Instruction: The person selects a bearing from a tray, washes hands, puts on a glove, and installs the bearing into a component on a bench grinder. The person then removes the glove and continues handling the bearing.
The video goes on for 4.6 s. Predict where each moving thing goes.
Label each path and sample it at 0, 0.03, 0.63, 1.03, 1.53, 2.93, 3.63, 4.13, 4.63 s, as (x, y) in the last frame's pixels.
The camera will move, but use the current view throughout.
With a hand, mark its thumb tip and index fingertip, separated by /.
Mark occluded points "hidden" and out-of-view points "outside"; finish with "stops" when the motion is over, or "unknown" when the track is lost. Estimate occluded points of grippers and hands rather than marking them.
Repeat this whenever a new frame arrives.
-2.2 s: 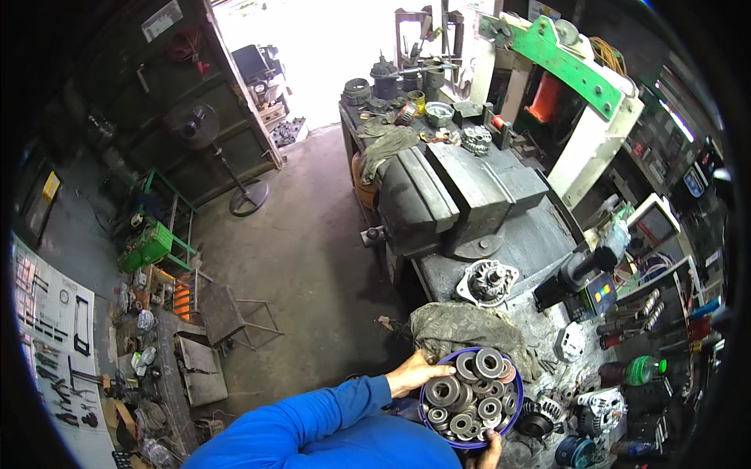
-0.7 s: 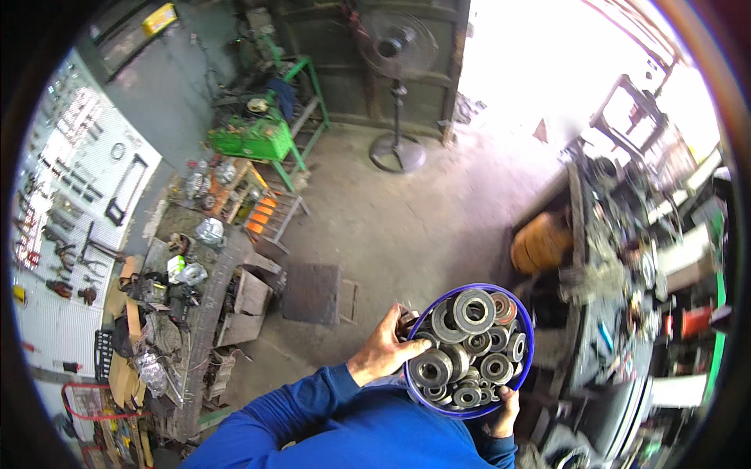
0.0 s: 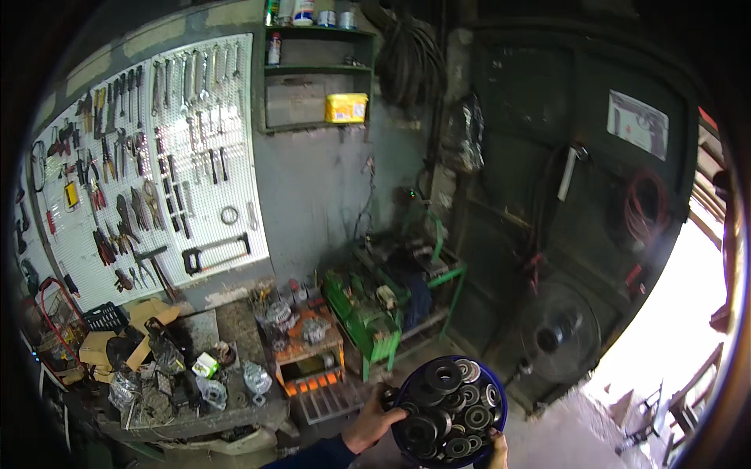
purple plastic tub of bearings: (449, 412) (447, 397) (373, 198) (354, 72) (335, 44) (322, 49) (321, 51) (321, 51) hidden
bearing with reddish-brown seal: (388, 396) (386, 383) (320, 192) hidden hidden (313, 43) (309, 127) (319, 178) (323, 213)
silver metal-shielded bearing: hidden hidden hidden hidden hidden (365, 49) (377, 68) (368, 129) (336, 215)
left hand: (406, 420)/(395, 395) (402, 402)/(390, 376) (336, 193)/(325, 191) (324, 46)/(330, 56) (314, 24)/(321, 31) (321, 50)/(309, 42) (301, 127)/(311, 125) (313, 177)/(319, 178) (334, 216)/(322, 214)
right hand: (495, 440)/(487, 428) (489, 421)/(483, 409) (415, 193)/(397, 197) (390, 60)/(373, 68) (361, 33)/(349, 44) (363, 55)/(365, 52) (384, 66)/(378, 69) (379, 130)/(369, 129) (340, 223)/(339, 206)

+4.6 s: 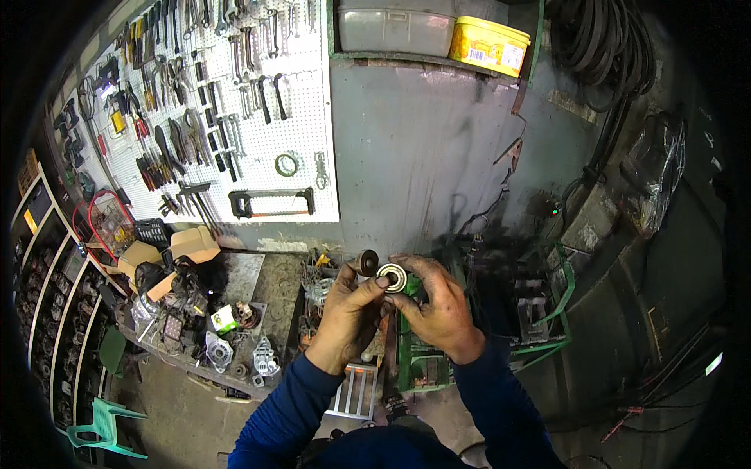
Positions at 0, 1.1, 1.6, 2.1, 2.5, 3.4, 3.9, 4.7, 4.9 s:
bearing with reddish-brown seal: (368, 261) (384, 285) (345, 271) (332, 263) (344, 265) (389, 282) (387, 277) (382, 272) hidden
silver metal-shielded bearing: (391, 278) (413, 307) (373, 282) (360, 272) (366, 298) (417, 313) (416, 309) (408, 293) (446, 268)
left hand: (383, 281)/(370, 258) (398, 312)/(387, 284) (346, 310)/(351, 261) (351, 313)/(335, 253) (349, 290)/(343, 260) (373, 332)/(381, 275) (362, 321)/(384, 274) (343, 307)/(386, 271) unknown
right hand: (392, 297)/(401, 263) (442, 314)/(441, 307) (428, 338)/(429, 330) (425, 340)/(426, 335) (422, 344)/(423, 338) (412, 323)/(421, 300) (426, 342)/(423, 326) (439, 375)/(421, 352) (436, 355)/(431, 325)

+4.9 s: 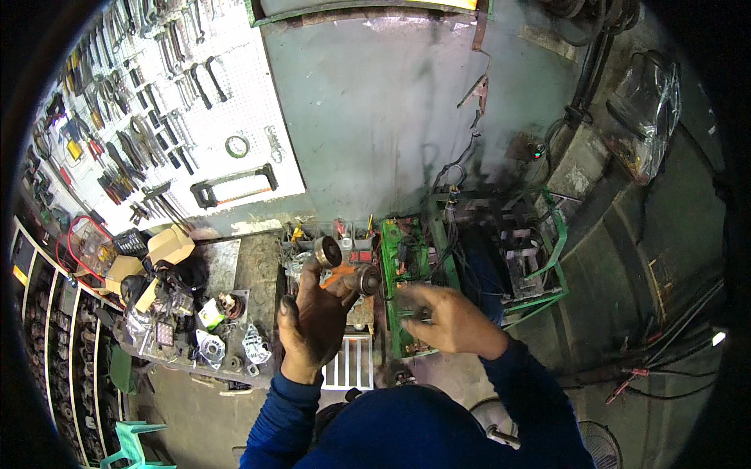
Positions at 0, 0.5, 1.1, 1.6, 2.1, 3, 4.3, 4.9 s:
bearing with reddish-brown seal: hidden hidden hidden (242, 424) (235, 425) outside hidden hidden
silver metal-shielded bearing: (397, 242) (482, 169) outside hidden hidden hidden hidden hidden
right hand: (408, 335)/(400, 302) (470, 178)/(482, 143) outside unknown

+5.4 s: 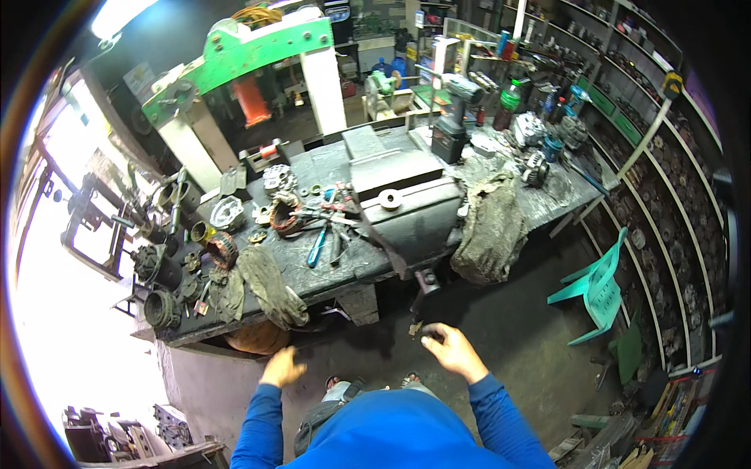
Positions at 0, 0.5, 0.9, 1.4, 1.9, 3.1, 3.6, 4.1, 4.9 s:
left hand: (304, 369)/(292, 350) (256, 437)/(257, 438) (246, 448)/(250, 451) (218, 448)/(223, 452) (142, 393)/(144, 395) (119, 336)/(122, 341) (124, 338)/(129, 344) (137, 339)/(144, 345) (131, 382)/(134, 383)
right hand: (424, 342)/(426, 331) (270, 373)/(272, 364) (185, 384)/(184, 378) (139, 373)/(141, 370) (143, 330)/(147, 324) (124, 267)/(128, 263) (130, 260)/(133, 260) (128, 272)/(132, 271) (126, 322)/(130, 320)

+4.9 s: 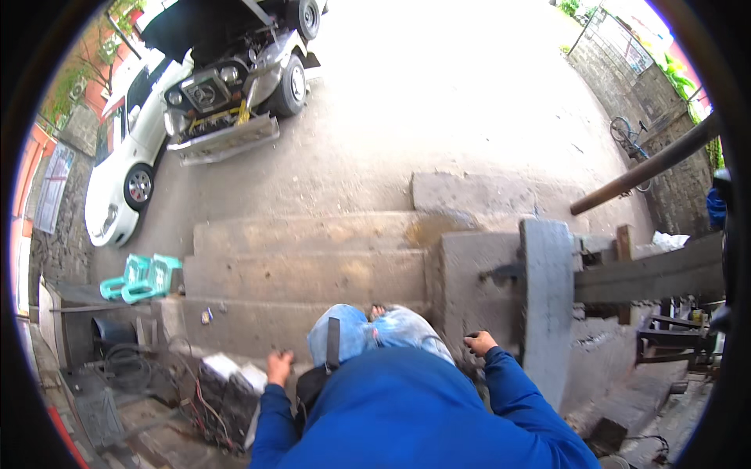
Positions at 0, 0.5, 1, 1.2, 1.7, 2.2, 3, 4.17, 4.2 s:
left hand: (291, 353)/(290, 355) (294, 281)/(289, 286) (325, 156)/(323, 159) (369, 117)/(368, 117) (456, 84)/(457, 84) (503, 70)/(506, 69) (560, 90)/(562, 91) (662, 174)/(662, 176) (665, 174)/(666, 176)
right hand: (463, 336)/(467, 340) (430, 226)/(434, 229) (426, 179)/(431, 185) (426, 156)/(430, 161) (451, 93)/(452, 94) (515, 63)/(517, 66) (592, 110)/(592, 106) (647, 158)/(650, 158) (651, 162)/(653, 162)

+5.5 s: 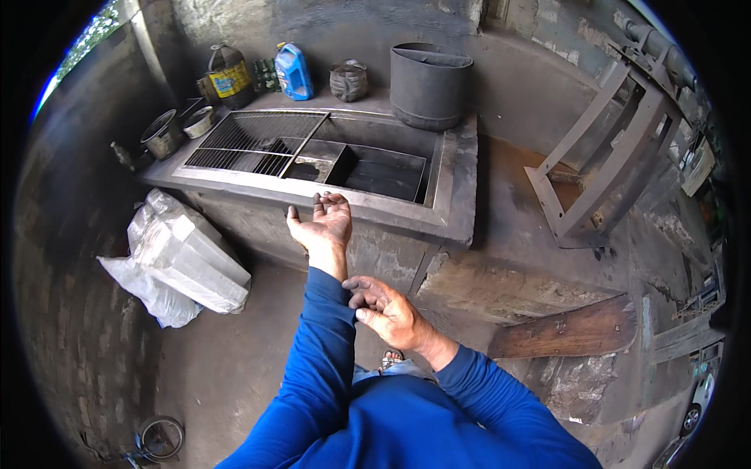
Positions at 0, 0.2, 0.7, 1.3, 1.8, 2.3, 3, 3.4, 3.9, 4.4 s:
left hand: (290, 207)/(316, 196) (322, 142)/(330, 143) (377, 186)/(378, 180) (368, 107)/(372, 110) (364, 166)/(371, 169) (369, 186)/(374, 187) (376, 156)/(392, 167) (378, 149)/(391, 158) (400, 159)/(405, 160) (449, 183)/(476, 228)
right hand: (358, 317)/(344, 290) (350, 287)/(334, 263) (323, 171)/(322, 161) (333, 144)/(334, 130) (392, 189)/(393, 185) (368, 176)/(367, 174) (372, 147)/(364, 164) (377, 149)/(372, 157) (378, 182)/(379, 170) (398, 227)/(429, 224)

